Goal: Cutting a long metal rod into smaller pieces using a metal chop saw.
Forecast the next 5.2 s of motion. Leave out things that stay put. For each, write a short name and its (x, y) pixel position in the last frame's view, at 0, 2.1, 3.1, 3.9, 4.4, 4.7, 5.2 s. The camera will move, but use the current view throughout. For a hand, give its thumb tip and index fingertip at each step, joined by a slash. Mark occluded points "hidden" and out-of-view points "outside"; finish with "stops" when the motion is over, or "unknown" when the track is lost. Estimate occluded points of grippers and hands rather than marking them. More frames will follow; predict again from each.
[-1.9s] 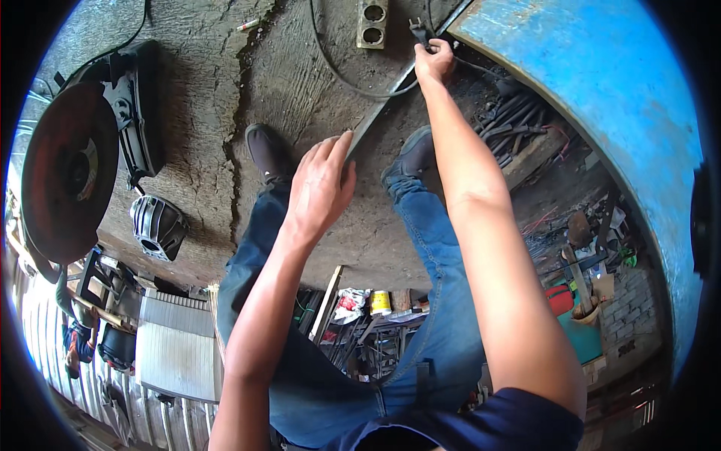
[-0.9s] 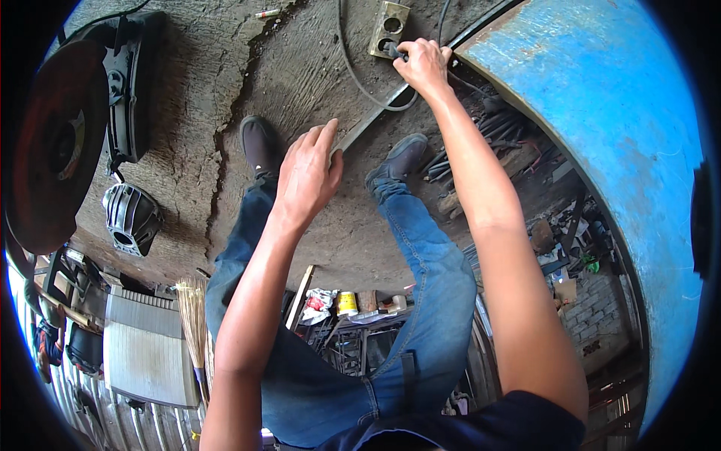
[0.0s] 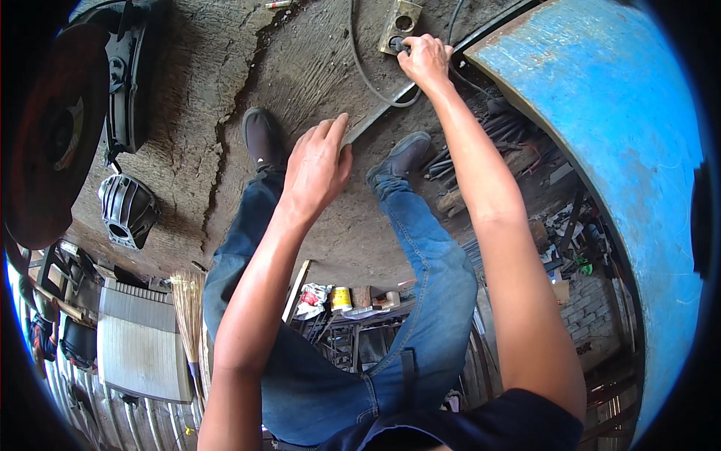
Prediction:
right hand: (402, 51)/(405, 43) (410, 51)/(417, 49) (394, 47)/(408, 43) (405, 49)/(416, 51) (403, 44)/(414, 46) (400, 44)/(412, 44) (384, 63)/(405, 50)

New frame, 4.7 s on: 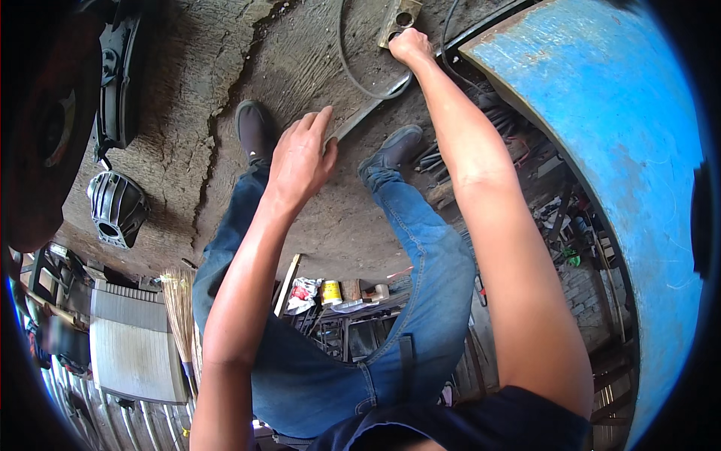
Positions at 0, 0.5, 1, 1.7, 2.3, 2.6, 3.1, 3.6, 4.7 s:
left hand: (332, 140)/(328, 107) (336, 165)/(335, 127) (291, 420)/(294, 435) outside unknown
right hand: (395, 39)/(407, 39) (383, 57)/(403, 45) (374, 423)/(441, 408) outside/(270, 445) unknown

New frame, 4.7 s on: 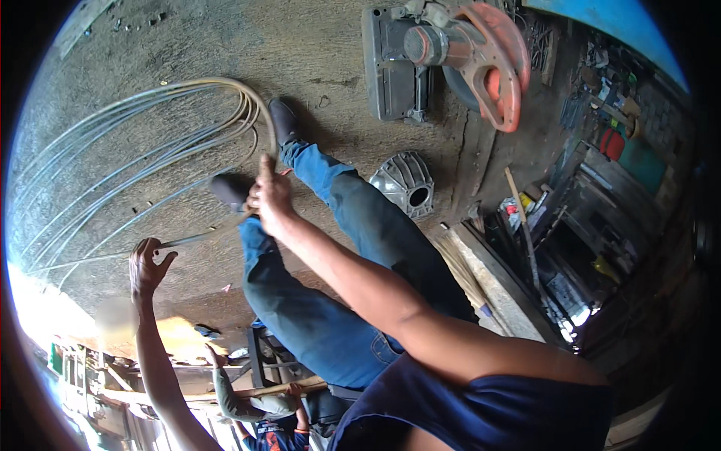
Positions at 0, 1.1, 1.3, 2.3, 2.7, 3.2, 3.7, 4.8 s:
long bent metal rod: (273, 152) (508, 194) (504, 179) (502, 145) (503, 136) (510, 128) (498, 122) (497, 119)
red chop saw with grey base: (445, 62) (445, 62) (445, 62) (445, 62) (445, 62) (445, 62) (445, 62) (422, 70)
left hand: (173, 255)/(159, 247) (416, 235)/(404, 235) (415, 220)/(404, 219) (430, 185)/(425, 184) (439, 175)/(436, 174) (449, 158)/(445, 158) (419, 142)/(409, 142) (405, 121)/(398, 117)
right hand: (268, 154)/(264, 183) (494, 177)/(488, 188) (489, 167)/(484, 178) (490, 142)/(484, 152) (493, 134)/(488, 142) (502, 124)/(497, 132) (496, 122)/(489, 129) (467, 120)/(463, 117)

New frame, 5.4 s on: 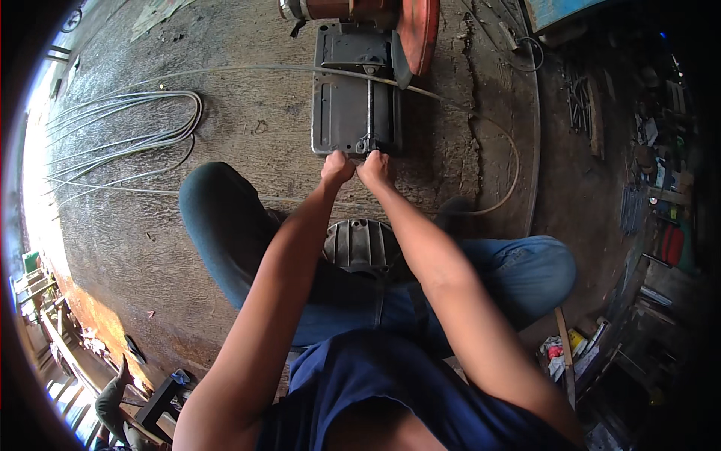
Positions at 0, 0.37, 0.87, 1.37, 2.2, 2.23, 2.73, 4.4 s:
red chop saw with grey base: (363, 70) (363, 74) (363, 74) (363, 74) (363, 74) (363, 74) (363, 74) (398, 50)
left hand: (355, 159)/(348, 158) (336, 94)/(333, 80) (325, 115)/(319, 91) (329, 117)/(322, 91) (333, 120)/(324, 100) (333, 120)/(324, 100) (334, 124)/(324, 103) outside
right hand: (360, 160)/(369, 162) (375, 158)/(368, 164) (339, 184)/(344, 177) (394, 150)/(380, 155) (390, 166)/(375, 171) (390, 164)/(376, 169) (341, 185)/(342, 187) (455, 115)/(465, 100)

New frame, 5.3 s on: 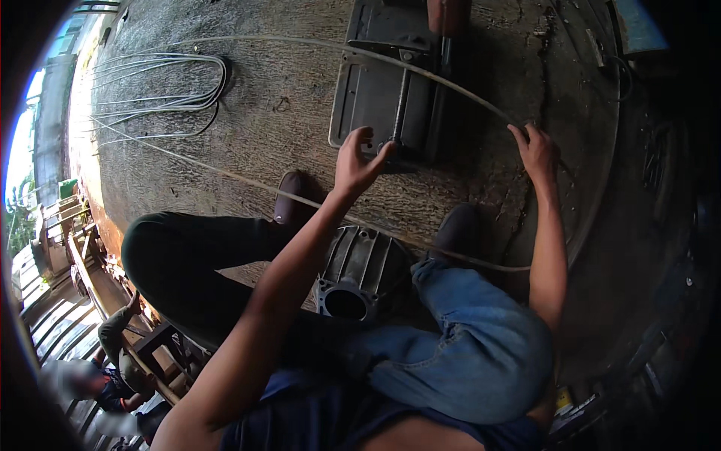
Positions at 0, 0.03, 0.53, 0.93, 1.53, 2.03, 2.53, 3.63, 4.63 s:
left hand: (389, 142)/(367, 126) (394, 148)/(375, 129) (403, 159)/(374, 137) (395, 172)/(382, 166) (385, 178)/(363, 162) (373, 171)/(344, 156) (304, 153)/(284, 144) (334, 160)/(317, 161) (352, 57)/(341, 37)

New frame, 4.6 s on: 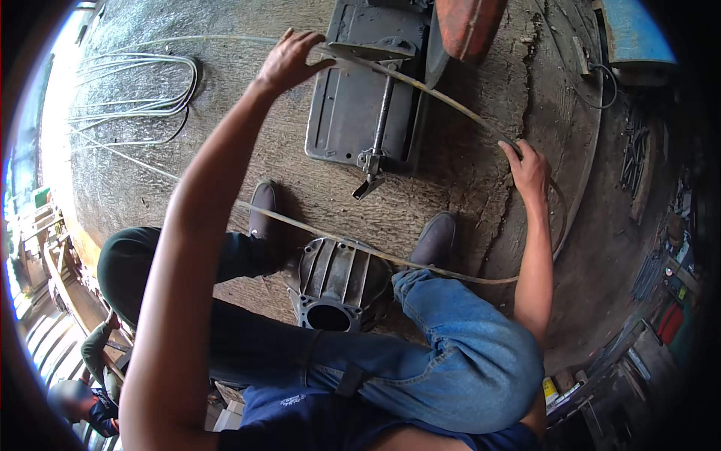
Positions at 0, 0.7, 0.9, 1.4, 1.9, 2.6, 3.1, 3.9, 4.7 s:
long bent metal rod: (564, 216) (573, 236) (580, 225) (577, 222) (577, 223) (576, 227) (575, 224) (589, 212) (587, 209)
left hand: (332, 61)/(321, 38) (358, 60)/(344, 46) (357, 75)/(351, 70) (377, 54)/(372, 55) (390, 61)/(371, 56) (367, 60)/(354, 56) (281, 42)/(279, 21) (294, 38)/(278, 35) (306, 45)/(290, 42)
right hand: (504, 143)/(517, 150) (553, 167)/(563, 175) (559, 161)/(568, 169) (556, 162)/(565, 168) (556, 166)/(564, 170) (556, 173)/(566, 179) (555, 169)/(566, 179) (567, 168)/(574, 173) (565, 169)/(572, 173)

